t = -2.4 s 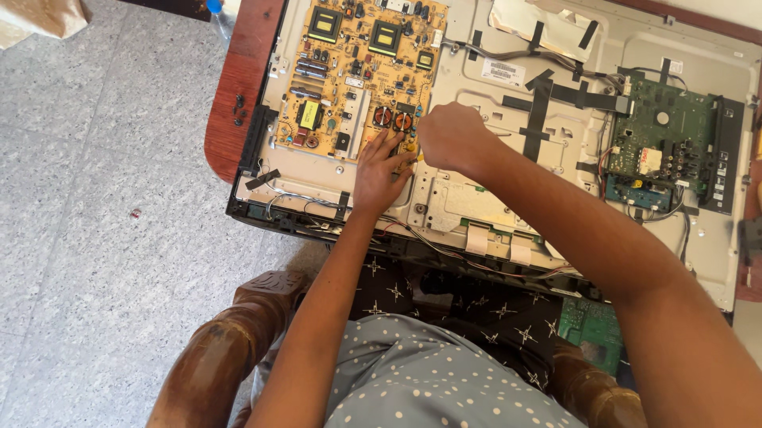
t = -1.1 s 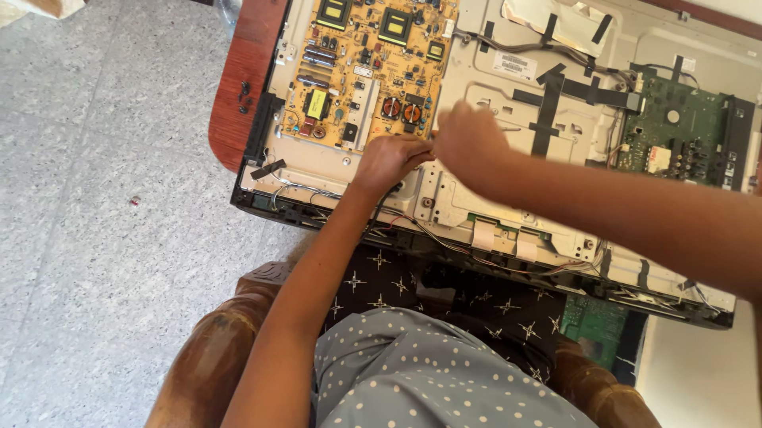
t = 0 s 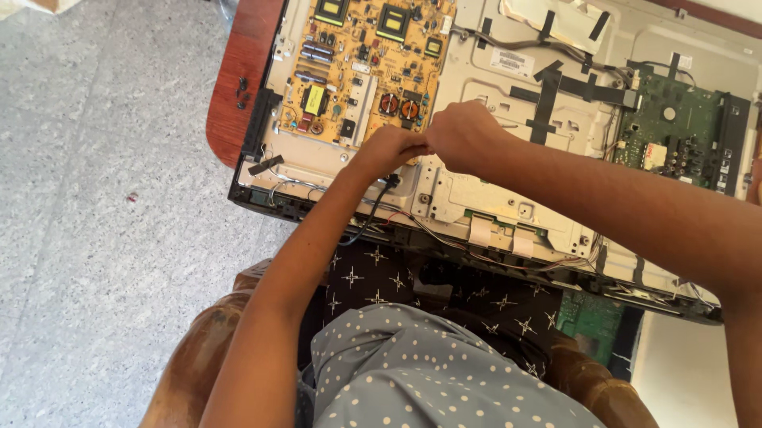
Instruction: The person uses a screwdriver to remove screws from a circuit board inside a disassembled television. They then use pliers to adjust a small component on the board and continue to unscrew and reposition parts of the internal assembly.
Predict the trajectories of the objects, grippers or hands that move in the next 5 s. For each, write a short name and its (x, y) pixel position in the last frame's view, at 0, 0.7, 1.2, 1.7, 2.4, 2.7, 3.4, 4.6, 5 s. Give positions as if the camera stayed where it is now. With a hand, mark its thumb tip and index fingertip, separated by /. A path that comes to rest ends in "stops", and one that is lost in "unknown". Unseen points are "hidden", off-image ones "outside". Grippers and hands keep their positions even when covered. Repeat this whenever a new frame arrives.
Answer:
green and yellow screwdriver: hidden hidden hidden (429, 140) (375, 133) (420, 140) (431, 116) (434, 132) (424, 141)
left hand: (428, 152)/(430, 145) (424, 153)/(424, 141) (422, 153)/(423, 146) (421, 150)/(421, 138) (408, 147)/(399, 144) (426, 146)/(423, 141) (436, 136)/(429, 126) (432, 145)/(433, 128) (441, 146)/(435, 129)
right hand: (452, 150)/(453, 150) (439, 151)/(448, 144) (454, 147)/(457, 147) (423, 141)/(417, 125) (386, 118)/(409, 143) (403, 98)/(435, 119) (424, 105)/(428, 85) (432, 148)/(420, 136) (435, 140)/(454, 136)

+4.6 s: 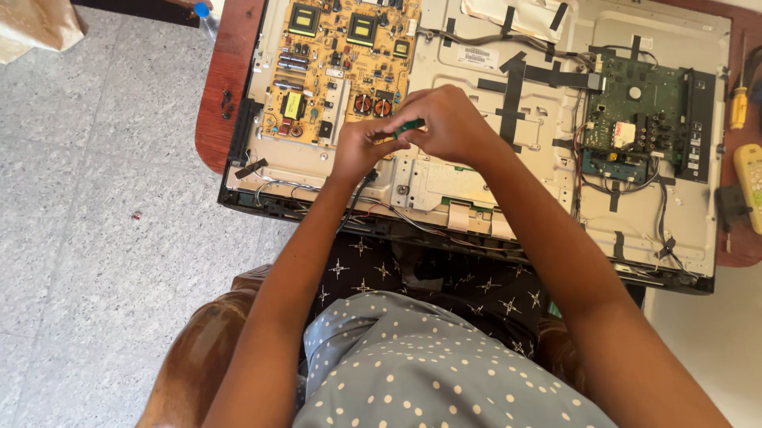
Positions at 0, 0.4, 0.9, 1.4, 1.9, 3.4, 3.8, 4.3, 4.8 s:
green and yellow screwdriver: (405, 128) (400, 139) (401, 134) (393, 133) hidden (391, 138) (389, 127) (404, 122) (418, 118)
left hand: (407, 142)/(406, 125) (418, 142)/(410, 127) (380, 168)/(363, 128) stops
right hand: (402, 142)/(388, 131) (408, 136)/(427, 132) (423, 138)/(436, 140) (419, 141)/(422, 144) (396, 137)/(410, 126) (405, 140)/(425, 140) (403, 133)/(422, 126) (394, 129)/(400, 132) (411, 129)/(419, 131)

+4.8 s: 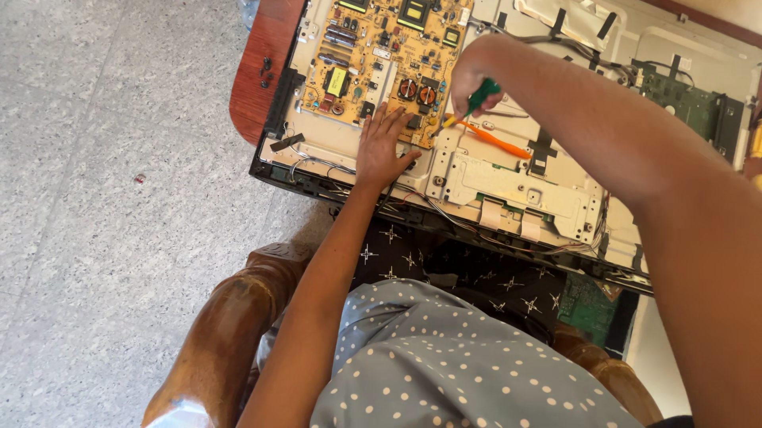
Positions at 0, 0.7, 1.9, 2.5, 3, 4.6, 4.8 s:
green and yellow screwdriver: (469, 106) hidden outside outside outside hidden hidden
right hand: (461, 116)/(466, 119) (470, 135)/(469, 137) outside outside outside unknown

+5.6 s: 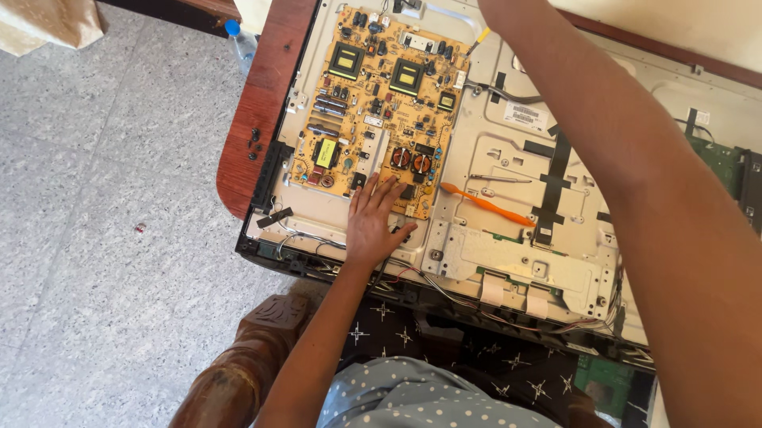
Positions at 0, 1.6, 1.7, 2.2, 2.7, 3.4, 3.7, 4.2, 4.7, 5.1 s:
green and yellow screwdriver: (483, 34) (481, 25) (483, 19) (473, 17) (481, 114) (514, 123) (544, 147) (576, 209) (591, 222) (590, 216)
left hand: (416, 225)/(402, 183) (499, 29)/(490, 15) (498, 30)/(489, 17) (488, 32)/(481, 23) (469, 39)/(471, 32) (461, 65)/(463, 65) (465, 60)/(461, 58) (455, 42)/(444, 31) (442, 23)/(428, 21) (316, 40)/(309, 39)
right hand: (483, 31)/(483, 31) outside outside (467, 1)/(476, 10) (468, 29)/(470, 31) (498, 146)/(523, 118) (541, 169)/(551, 147) (571, 235)/(581, 211) (586, 248)/(597, 228) (585, 240)/(598, 218)

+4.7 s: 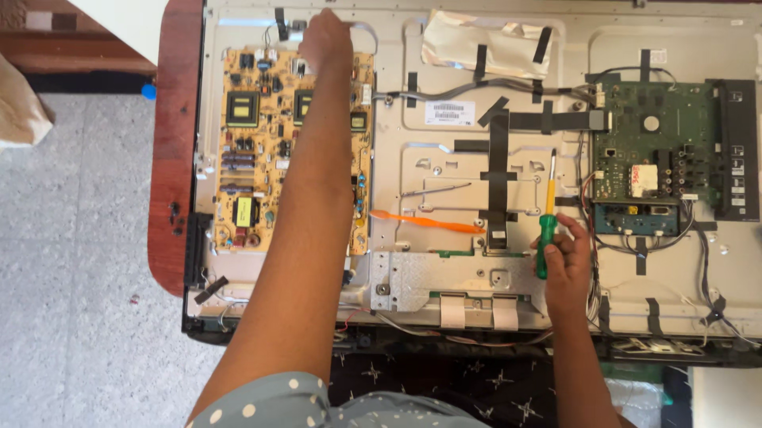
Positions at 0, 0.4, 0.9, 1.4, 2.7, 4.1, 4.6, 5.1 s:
green and yellow screwdriver: (549, 215) (537, 216) (496, 247) (481, 235) outside (234, 20) (238, 18) (241, 17)
left hand: (347, 22)/(333, 25) (203, 93)/(197, 93) (173, 220)/(169, 219) (153, 217)/(151, 209) (163, 226)/(177, 231) stops
right hand: (549, 246)/(560, 219) (539, 242)/(550, 213) (505, 272)/(513, 240) (481, 261)/(498, 222) outside outside unknown

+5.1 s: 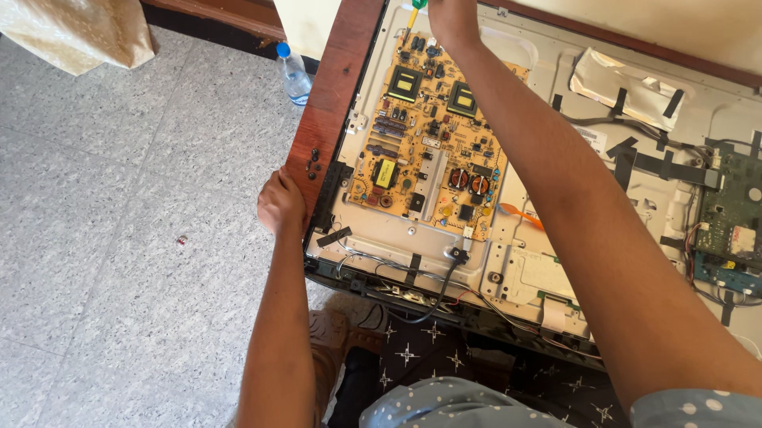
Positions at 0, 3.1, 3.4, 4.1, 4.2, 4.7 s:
green and yellow screwdriver: (414, 15) hidden (409, 18) outside (413, 5) (407, 10)
left hand: (280, 169)/(287, 182) (282, 171)/(285, 182) (282, 170)/(286, 180) (422, 10)/outside (423, 9)/outside (405, 7)/outside

